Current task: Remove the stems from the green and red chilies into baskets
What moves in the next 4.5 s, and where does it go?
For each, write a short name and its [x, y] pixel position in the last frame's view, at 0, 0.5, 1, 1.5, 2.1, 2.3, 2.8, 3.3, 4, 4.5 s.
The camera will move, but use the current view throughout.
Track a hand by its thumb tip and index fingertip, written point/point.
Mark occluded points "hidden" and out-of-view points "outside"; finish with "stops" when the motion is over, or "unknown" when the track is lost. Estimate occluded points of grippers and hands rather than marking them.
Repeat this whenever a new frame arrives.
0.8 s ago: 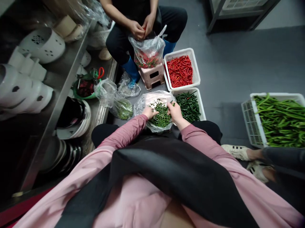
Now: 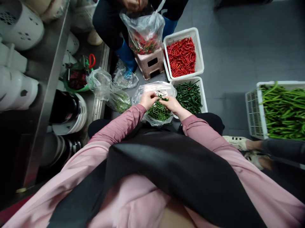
small handful of green chilies: [163, 98] [164, 99] [167, 100] hidden hidden hidden [172, 104] [171, 115] [169, 129] [193, 93]
left hand: [157, 97]/[156, 98] [163, 96]/[159, 97] [147, 119]/[148, 116] [146, 127]/[143, 125] [145, 127]/[144, 124] [151, 128]/[148, 124] [144, 111]/[145, 110] [144, 132]/[146, 128] [143, 135]/[144, 132] [146, 137]/[145, 135]
right hand: [158, 100]/[161, 101] [160, 101]/[162, 104] [165, 102]/[163, 103] [155, 120]/[150, 119] [164, 121]/[160, 119] [168, 128]/[163, 124] [173, 108]/[171, 106] [168, 125]/[168, 126] [171, 129]/[167, 128] [190, 93]/[197, 98]

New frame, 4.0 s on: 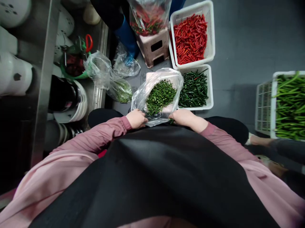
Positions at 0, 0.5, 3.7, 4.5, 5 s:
small handful of green chilies: [172, 120] [201, 83] hidden hidden hidden
left hand: [145, 125]/[146, 122] [148, 128]/[147, 126] [148, 118]/[153, 119] unknown
right hand: [174, 121]/[170, 120] [198, 82]/[205, 88] [156, 112]/[158, 110] [200, 90]/[199, 92] [178, 79]/[180, 75]

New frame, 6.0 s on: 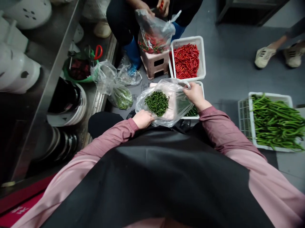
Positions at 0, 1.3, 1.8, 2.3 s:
right hand: [183, 88]/[185, 89] [159, 88]/[159, 88] unknown

